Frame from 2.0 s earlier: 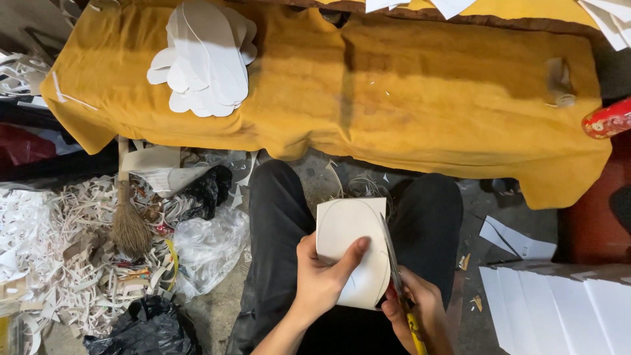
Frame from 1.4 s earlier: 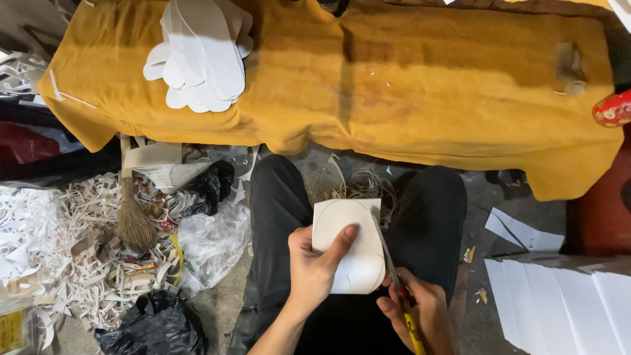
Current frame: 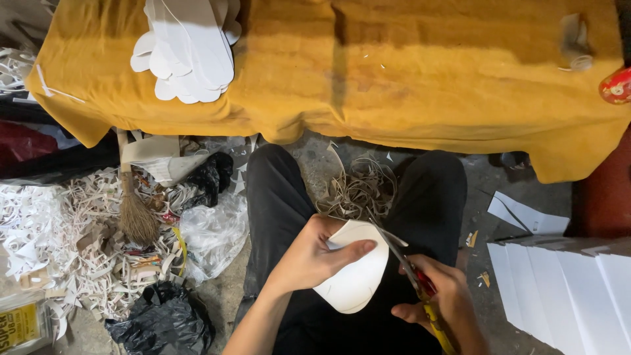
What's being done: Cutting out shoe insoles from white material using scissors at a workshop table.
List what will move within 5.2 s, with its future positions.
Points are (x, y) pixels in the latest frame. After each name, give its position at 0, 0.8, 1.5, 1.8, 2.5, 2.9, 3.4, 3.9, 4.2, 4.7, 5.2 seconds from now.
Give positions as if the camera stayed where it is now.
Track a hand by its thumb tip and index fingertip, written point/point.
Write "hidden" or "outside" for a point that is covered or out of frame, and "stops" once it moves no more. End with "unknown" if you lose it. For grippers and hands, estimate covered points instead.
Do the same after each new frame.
white insole sheet: (351, 276) (348, 277) (325, 237) (327, 225) (313, 230) (309, 216) (310, 203) (325, 193) (304, 178) (313, 182) (349, 192)
scissors with yellow and red handles: (412, 276) (422, 278) (406, 258) (395, 261) (399, 266) (406, 265) (405, 267) (408, 265) (408, 265) (410, 267) (423, 254)
left hand: (376, 242)/(339, 259) (383, 252)/(334, 249) (334, 259)/(350, 247) (372, 234)/(377, 234) (370, 227)/(377, 239) (373, 229)/(375, 239) (362, 225)/(356, 213) (355, 219)/(350, 199) (365, 217)/(364, 209) (365, 217)/(364, 207) (375, 245)/(378, 222)
right hand: (390, 310)/(403, 275) (394, 311)/(411, 265) (386, 281)/(393, 263) (365, 284)/(383, 267) (369, 291)/(387, 275) (379, 296)/(398, 268) (380, 297)/(396, 274) (384, 297)/(403, 270) (383, 294)/(398, 266) (382, 291)/(404, 271) (399, 255)/(399, 257)

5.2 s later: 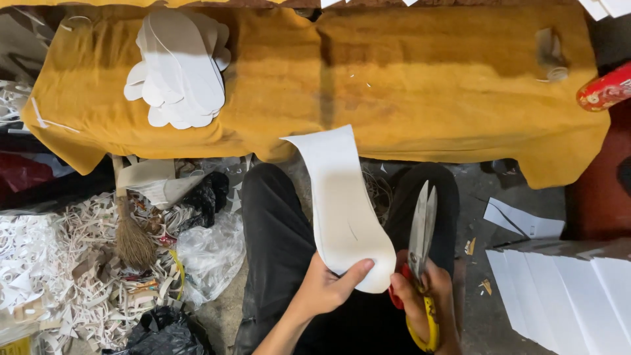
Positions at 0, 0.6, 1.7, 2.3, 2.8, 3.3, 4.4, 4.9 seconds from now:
white insole sheet: (341, 210) (324, 243) (336, 246) (344, 249) (349, 254) (353, 258) (356, 266) (347, 277)
scissors with yellow and red handles: (417, 268) (397, 278) (384, 293) (386, 284) (384, 275) (386, 280) (413, 280) (405, 281)
left hand: (368, 262)/(370, 239) (335, 249)/(325, 218) (345, 251)/(336, 220) (357, 262)/(339, 223) (364, 268)/(349, 231) (352, 230)/(352, 237) (358, 246)/(358, 231) (347, 241)/(367, 241)
right hand: (394, 271)/(394, 272) (388, 286)/(381, 289) (382, 302)/(388, 322) (377, 303)/(369, 303) (370, 302)/(364, 307) (377, 317)/(359, 328) (408, 292)/(386, 284) (398, 304)/(383, 288)

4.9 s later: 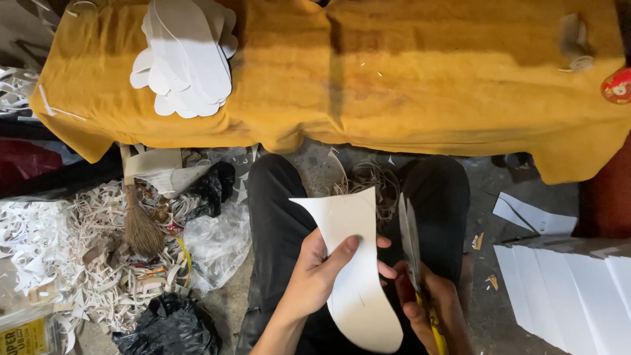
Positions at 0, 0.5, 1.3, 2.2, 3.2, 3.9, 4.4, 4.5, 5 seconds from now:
white insole sheet: (355, 272) (352, 270) (348, 253) (354, 268) (345, 272) (293, 231) (322, 224) (315, 229) (320, 217)
scissors with yellow and red handles: (414, 276) (407, 278) (403, 286) (413, 286) (426, 283) (418, 268) (400, 271) (402, 269) (409, 273)
left hand: (356, 236)/(376, 236) (362, 244)/(379, 258) (359, 235)/(358, 263) (373, 249)/(316, 251) (373, 260)/(324, 247) (272, 210)/(304, 195) (387, 224)/(384, 252) (390, 230)/(388, 266) (376, 225)/(377, 241)
right hand: (407, 300)/(391, 282) (394, 313)/(389, 279) (385, 313)/(394, 290) (395, 324)/(404, 287) (396, 319)/(418, 272) (398, 295)/(403, 272) (377, 297)/(383, 267) (374, 294)/(386, 266) (383, 303)/(400, 276)

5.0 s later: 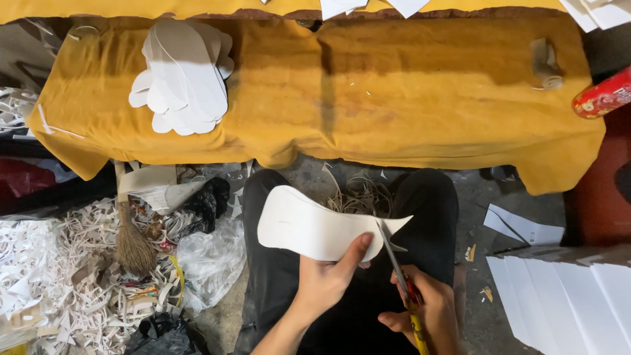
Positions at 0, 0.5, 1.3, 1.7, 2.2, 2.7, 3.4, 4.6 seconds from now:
white insole sheet: (315, 229) (318, 221) (325, 210) (324, 207) (324, 204) (319, 197) (331, 207) (340, 212)
left hand: (369, 235)/(371, 250) (372, 245)/(373, 250) (353, 226)/(351, 238) (365, 233)/(365, 246) (344, 225)/(346, 228) (347, 233)/(349, 221) (355, 237)/(357, 225) (354, 218)/(348, 236)
right hand: (379, 313)/(395, 287) (386, 317)/(404, 289) (394, 320)/(408, 287) (386, 321)/(399, 292) (385, 326)/(398, 298) (379, 323)/(392, 300) (378, 321)/(396, 306) (378, 316)/(387, 300)

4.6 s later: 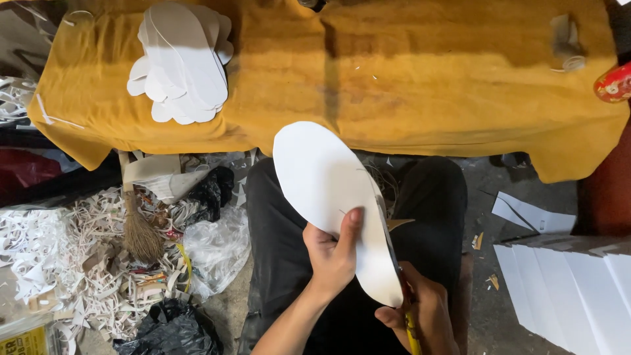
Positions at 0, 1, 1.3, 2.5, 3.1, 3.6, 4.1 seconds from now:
white insole sheet: (342, 205) (356, 214) (357, 213) (351, 215) (354, 220) stops
scissors with yellow and red handles: (400, 273) (402, 264) (403, 264) (405, 273) (409, 273) (410, 267) (417, 262)
left hand: (356, 211)/(351, 230) (372, 229)/(373, 234) (371, 230)/(373, 227) (362, 210)/(356, 228) (366, 215)/(363, 224) (367, 216)/(365, 229) (363, 211)/(356, 234)
right hand: (381, 311)/(391, 292) (370, 301)/(396, 289) (386, 295)/(393, 287) (381, 312)/(401, 290) (385, 307)/(401, 276) (386, 302)/(403, 273) (405, 284)/(404, 267)

